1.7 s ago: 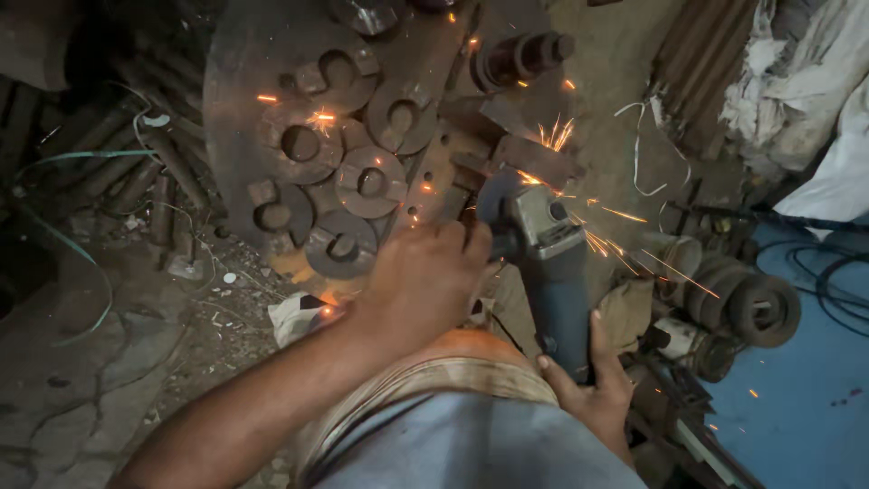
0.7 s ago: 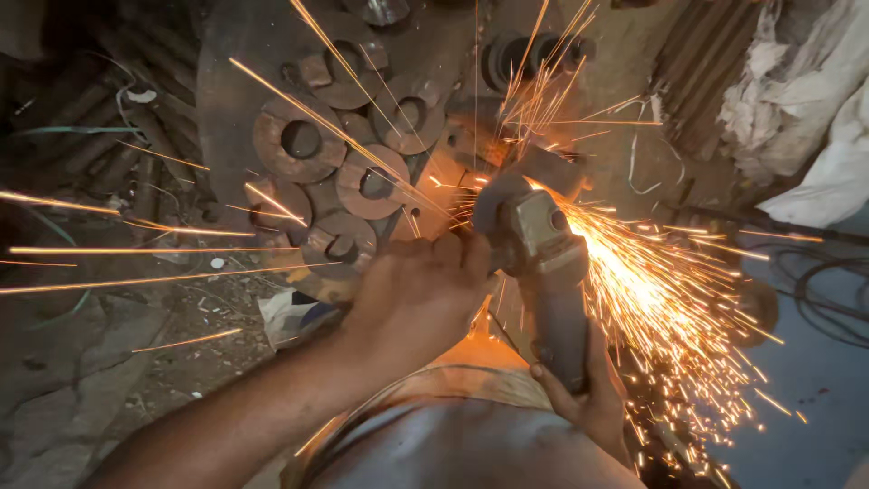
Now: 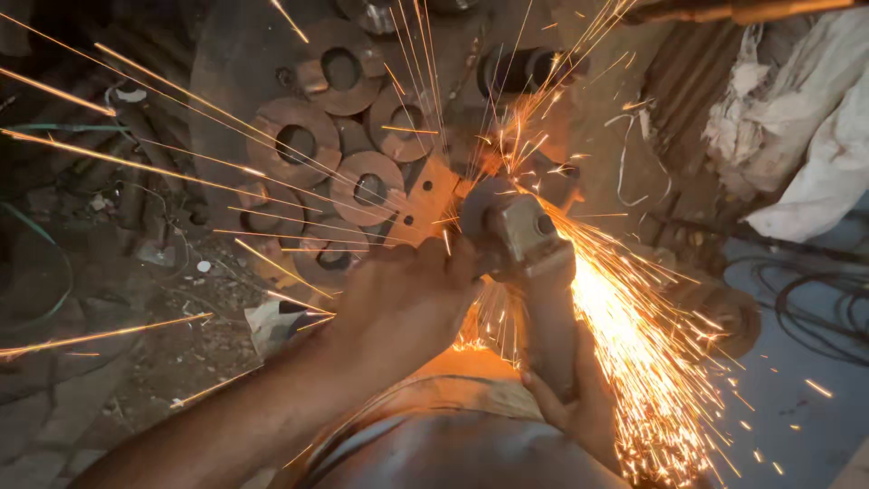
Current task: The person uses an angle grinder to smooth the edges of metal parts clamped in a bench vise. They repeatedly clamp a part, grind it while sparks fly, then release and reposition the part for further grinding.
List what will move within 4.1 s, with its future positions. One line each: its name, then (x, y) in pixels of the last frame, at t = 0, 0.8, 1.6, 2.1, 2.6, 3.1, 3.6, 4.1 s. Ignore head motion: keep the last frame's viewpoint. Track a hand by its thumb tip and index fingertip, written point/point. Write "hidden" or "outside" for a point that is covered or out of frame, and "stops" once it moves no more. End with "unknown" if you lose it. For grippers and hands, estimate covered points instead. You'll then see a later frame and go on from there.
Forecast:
blue angle grinder: (540, 274) (533, 267) (506, 238) (509, 234) (514, 282) (507, 276) (497, 270) (497, 266)
left hand: (464, 289)/(450, 253) (450, 272)/(454, 234) (423, 237)/(413, 199) (420, 250)/(424, 228) (460, 282)/(452, 249) (444, 262)/(439, 241) (449, 264)/(439, 236) (445, 264)/(437, 233)
right hand: (528, 376)/(580, 323) (520, 366)/(580, 323) (492, 342)/(552, 293) (496, 359)/(551, 313) (500, 358)/(549, 322) (494, 353)/(545, 315) (485, 351)/(538, 317) (481, 352)/(533, 315)

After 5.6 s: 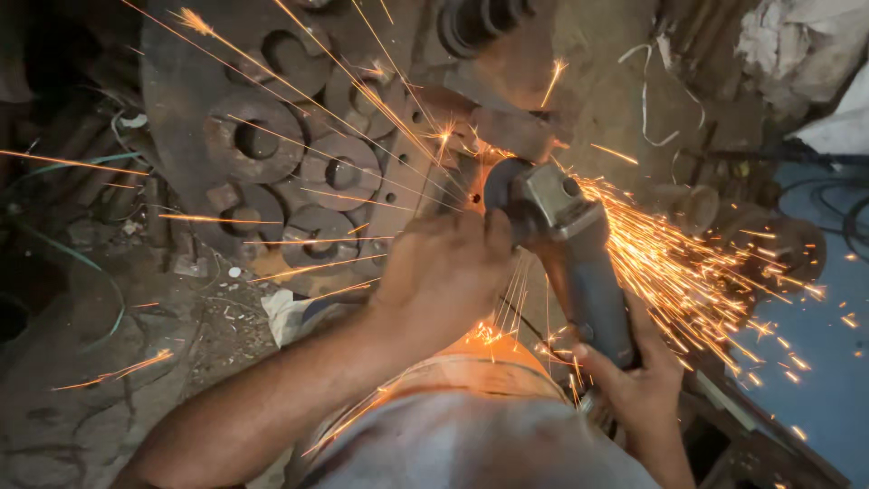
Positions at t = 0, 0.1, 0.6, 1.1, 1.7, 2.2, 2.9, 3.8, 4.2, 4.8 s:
blue angle grinder: (576, 250) (584, 251) (593, 275) (546, 237) (558, 248) (555, 246) (566, 245) (563, 236) (568, 248) (554, 242)
left hand: (488, 266)/(485, 248) (502, 260)/(494, 248) (524, 280)/(519, 241) (446, 253)/(441, 220) (456, 263)/(457, 248) (468, 261)/(461, 223) (474, 257)/(464, 230) (478, 235)/(468, 208) (489, 252)/(468, 221) (465, 259)/(452, 222)
right hand: (579, 351)/(625, 293) (583, 351)/(628, 295) (585, 369)/(640, 324) (546, 341)/(598, 281) (546, 351)/(595, 288) (550, 349)/(606, 295) (547, 349)/(607, 283) (543, 346)/(597, 280) (549, 352)/(610, 297) (536, 351)/(599, 288)

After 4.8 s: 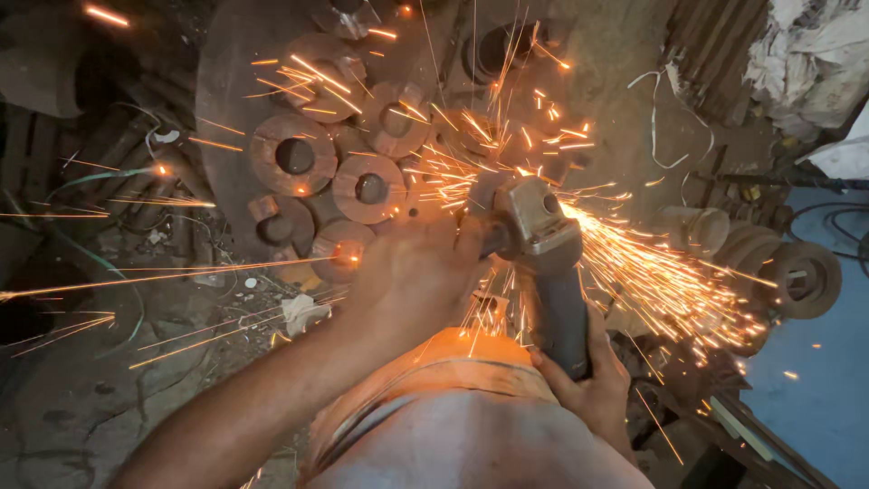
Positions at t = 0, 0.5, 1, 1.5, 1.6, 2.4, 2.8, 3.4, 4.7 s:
blue angle grinder: (551, 261) (557, 260) (560, 256) (550, 251) (549, 253) (550, 267) (533, 257) (527, 252) (530, 244)
left hand: (480, 272)/(470, 242) (481, 273)/(475, 237) (479, 264)/(476, 231) (484, 264)/(471, 236) (491, 265)/(470, 240) (494, 268)/(474, 236) (472, 277)/(447, 229) (470, 263)/(443, 235) (460, 249)/(445, 209)

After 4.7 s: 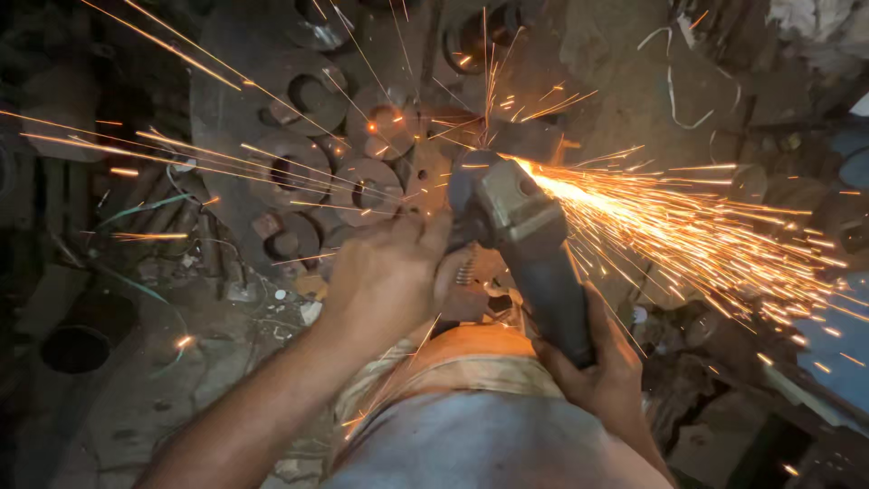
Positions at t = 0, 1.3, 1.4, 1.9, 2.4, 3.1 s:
blue angle grinder: (532, 244) (526, 236) (525, 237) (549, 246) (490, 200) (518, 205)
left hand: (464, 260)/(446, 225) (456, 255)/(433, 217) (453, 257)/(430, 221) (479, 243)/(456, 215) (411, 207)/(383, 173) (443, 214)/(416, 183)
right hand: (540, 344)/(592, 284) (537, 342)/(588, 277) (537, 343)/(586, 278) (546, 343)/(605, 289) (506, 310)/(560, 244) (536, 298)/(581, 232)

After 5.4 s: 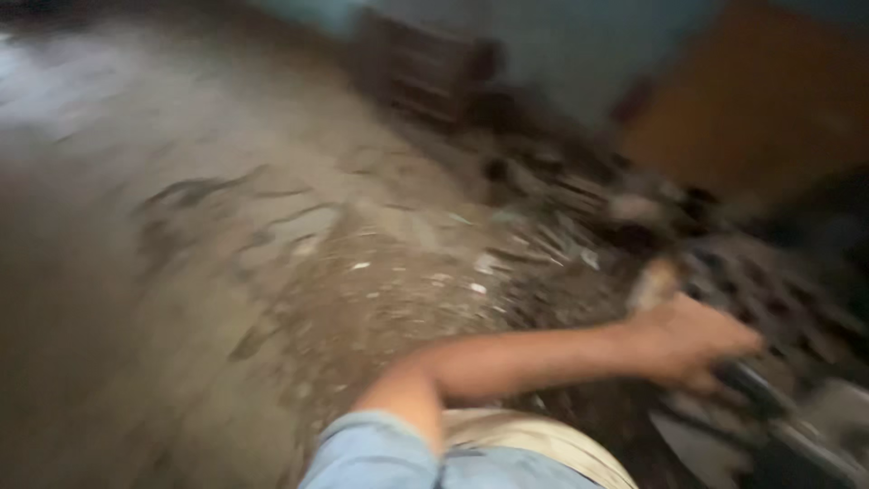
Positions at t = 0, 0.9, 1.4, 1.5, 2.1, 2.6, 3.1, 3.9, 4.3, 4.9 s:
blue angle grinder: (819, 432) outside outside outside outside outside outside outside stops
vise screw handle rod: hidden (614, 381) (614, 381) (614, 381) (614, 392) (616, 392) (609, 385) (606, 412) (612, 426) (652, 434)
left hand: (714, 387)/(762, 349) (582, 352)/(581, 318) (598, 361)/(593, 327) (617, 354)/(613, 320) (640, 361)/(649, 336) (641, 360)/(653, 332) (634, 358)/(640, 333) (639, 372)/(644, 364) (655, 379)/(654, 376) (694, 370)/(671, 386)
right hand: (716, 483)/(692, 433) outside outside outside outside (832, 487)/outside outside (609, 402)/(592, 430) (617, 414)/(595, 445) (633, 485)/outside

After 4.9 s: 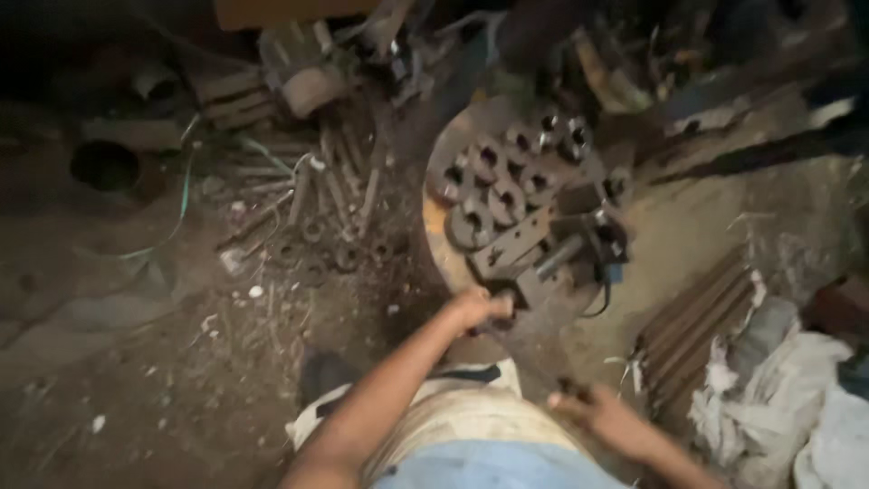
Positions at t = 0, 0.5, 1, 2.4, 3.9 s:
metal ring with lugs: (606, 236) (606, 236) (604, 229) (581, 320) (559, 313)
left hand: (516, 297)/(505, 310) (455, 297)/(474, 326) (354, 334)/(368, 336) (559, 329)/(554, 315) (521, 314)/(536, 307)
right hand: (553, 422)/(568, 416) (605, 332)/(603, 309) (605, 239)/(622, 230) (617, 308)/(592, 300) (611, 318)/(585, 304)

